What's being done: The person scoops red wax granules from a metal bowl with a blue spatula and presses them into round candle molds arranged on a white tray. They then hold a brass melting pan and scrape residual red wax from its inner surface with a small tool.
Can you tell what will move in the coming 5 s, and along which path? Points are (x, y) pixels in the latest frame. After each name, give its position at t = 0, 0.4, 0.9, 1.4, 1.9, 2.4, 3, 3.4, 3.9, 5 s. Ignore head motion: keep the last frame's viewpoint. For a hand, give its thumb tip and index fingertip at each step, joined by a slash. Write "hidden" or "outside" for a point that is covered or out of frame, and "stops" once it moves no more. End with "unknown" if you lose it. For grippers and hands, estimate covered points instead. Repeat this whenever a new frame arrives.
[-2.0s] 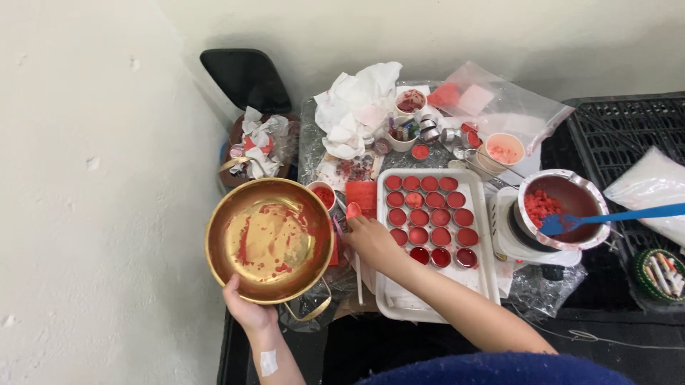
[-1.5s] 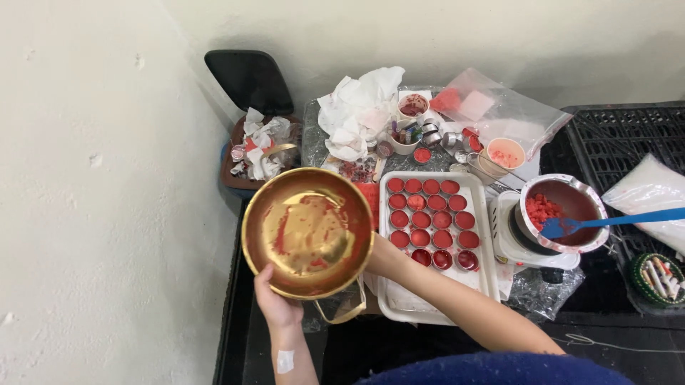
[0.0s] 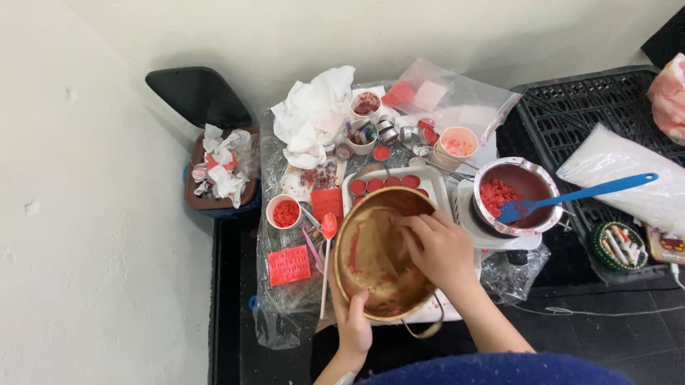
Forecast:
brass melting pan: (387, 255) (380, 252) (388, 259) (385, 256) (392, 250) (384, 238) (374, 237) (371, 233) (376, 233) (386, 238)
small thin metal scraping tool: (398, 222) (395, 221) (396, 225) (402, 219) (405, 209) (411, 208) (384, 240) (394, 240) (532, 188) (403, 220)
left hand: (364, 291)/(343, 255) (356, 292)/(330, 251) (370, 305)/(340, 259) (361, 294)/(335, 256) (375, 294)/(345, 247) (367, 274)/(340, 235) (353, 271)/(323, 231) (341, 262)/(321, 228) (338, 259)/(330, 234) (355, 269)/(338, 234)
right hand: (404, 225)/(402, 220) (403, 231)/(400, 225) (402, 232)/(401, 225) (401, 228)/(406, 218) (400, 219)/(405, 210) (407, 217)/(409, 210) (389, 247)/(396, 240) (395, 246)/(401, 239) (522, 194)/(534, 196) (407, 227)/(413, 221)

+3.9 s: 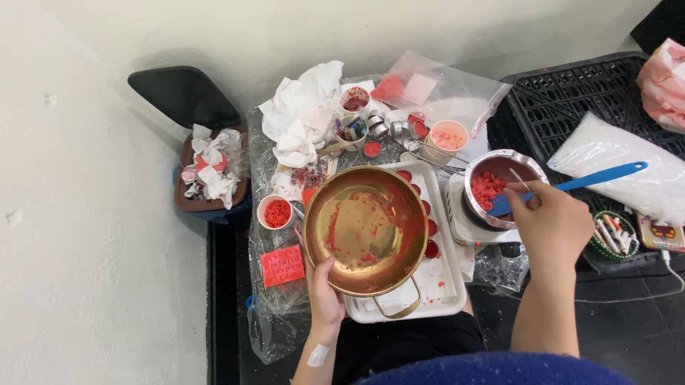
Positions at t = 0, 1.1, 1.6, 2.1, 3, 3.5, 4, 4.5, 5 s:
brass melting pan: (365, 231) (375, 237) (378, 237) (375, 238) (359, 231) (367, 227) (366, 225) (372, 232) (370, 233)
small thin metal scraping tool: (519, 180) (392, 217) (395, 216) (389, 224) (388, 233) (387, 239) (368, 247) (364, 249) (360, 252)
left hand: (328, 259)/(319, 234) (345, 269)/(326, 234) (351, 274)/(327, 233) (353, 274)/(327, 235) (325, 262)/(311, 228) (331, 255)/(317, 225) (328, 252)/(312, 224) (335, 257)/(322, 227) (338, 256)/(322, 228)
right hand: (509, 186)/(522, 187) (396, 224)/(401, 218) (397, 221)/(397, 213) (396, 229)/(396, 221) (510, 189)/(516, 187) (390, 249)/(394, 236) (383, 251)/(380, 244) (374, 252)/(370, 249) (368, 255)/(366, 251)

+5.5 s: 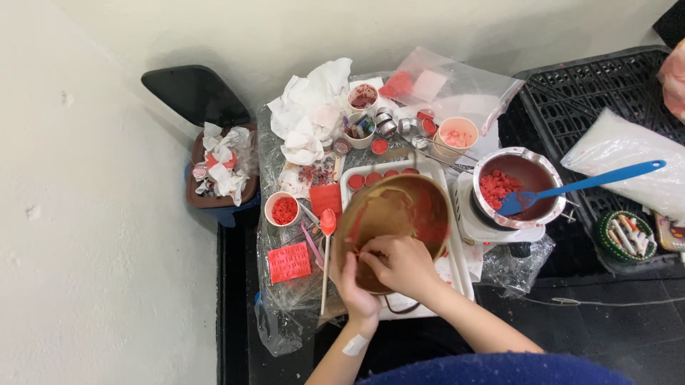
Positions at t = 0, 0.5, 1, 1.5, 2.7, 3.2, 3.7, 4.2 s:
brass melting pan: (391, 233) (384, 225) (384, 227) (382, 226) (382, 224) (383, 224) (382, 217) (376, 208)
small thin metal scraping tool: (359, 253) (369, 249) (380, 244) (372, 243) (364, 250) (370, 242) (372, 241) (374, 231)
left hand: (349, 251)/(349, 234) (338, 246)/(334, 225) (344, 251)/(336, 225) (345, 254)/(334, 226) (342, 249)/(326, 217) (339, 247)/(327, 218) (336, 238)/(329, 210) (338, 236)/(329, 207)
right hand: (367, 256)/(366, 252) (385, 250)/(389, 244) (383, 246)/(384, 240) (376, 245)/(377, 242) (372, 251)/(370, 248) (381, 245)/(377, 241) (384, 243)/(380, 238) (377, 240)/(385, 227)

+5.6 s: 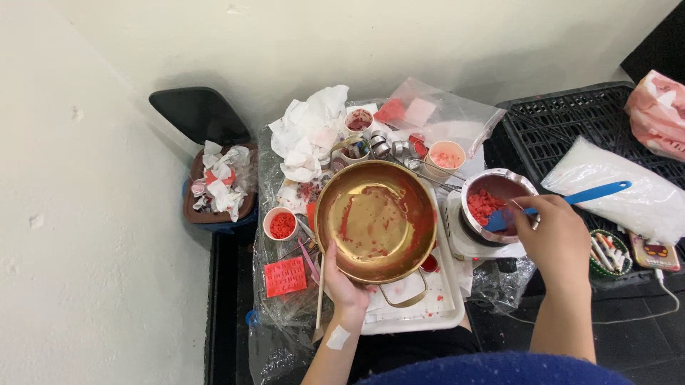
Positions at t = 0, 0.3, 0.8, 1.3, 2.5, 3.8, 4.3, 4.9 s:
brass melting pan: (376, 221) (375, 222) (375, 226) (383, 224) (393, 241) (402, 246) stops
small thin metal scraping tool: (519, 207) (465, 223) (388, 244) hidden (374, 210) (380, 221) (377, 229) hidden
left hand: (329, 243)/(349, 228) (327, 246)/(339, 229) (328, 248)/(329, 230) (337, 239)/(349, 229) (345, 256)/(341, 233) (357, 256)/(349, 229) (359, 258)/(349, 229) (363, 259)/(348, 232)
right hand: (515, 209)/(520, 199) (483, 216)/(493, 211) (392, 251)/(396, 248) (465, 213)/(471, 206) (384, 215)/(382, 208) (387, 227)/(384, 219) (386, 231)/(382, 224) (381, 235)/(378, 229)

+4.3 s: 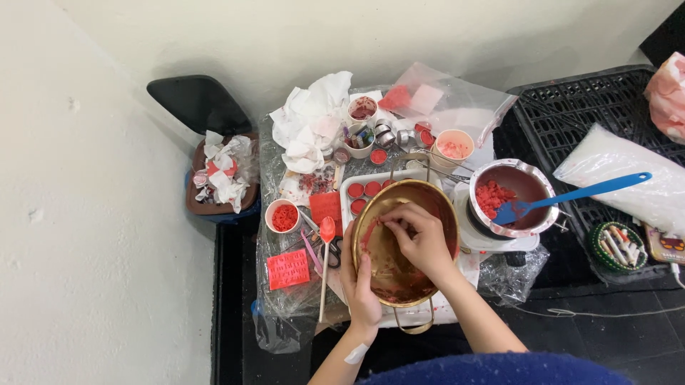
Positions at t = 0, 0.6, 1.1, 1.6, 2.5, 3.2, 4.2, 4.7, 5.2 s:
right hand: (390, 223)/(386, 217) (385, 228)/(382, 222) (380, 234)/(377, 227) (393, 229)/(391, 222) (391, 225)/(391, 217) (382, 232)/(377, 225) (380, 235)/(374, 229) (374, 244)/(367, 237) (381, 235)/(375, 228)

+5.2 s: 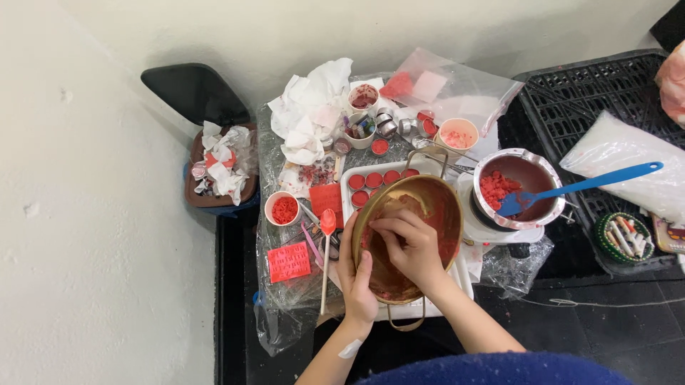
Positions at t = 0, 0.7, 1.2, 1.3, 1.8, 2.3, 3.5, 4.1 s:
brass melting pan: (407, 238) (407, 238) (410, 233) (408, 230) (388, 204) (482, 135) (525, 139) (509, 133)
left hand: (368, 250)/(355, 214) (365, 246)/(354, 213) (358, 240)/(354, 209) (354, 238)/(353, 208) (337, 224)/(328, 188) (418, 134)/(416, 99) (480, 141)/(483, 100) (466, 135)/(465, 97)
right hand: (382, 229)/(376, 222) (379, 235)/(371, 228) (389, 230)/(387, 224) (396, 230)/(395, 223) (415, 215)/(408, 201) (496, 176)/(479, 137) (521, 197)/(513, 166) (529, 211)/(507, 192)

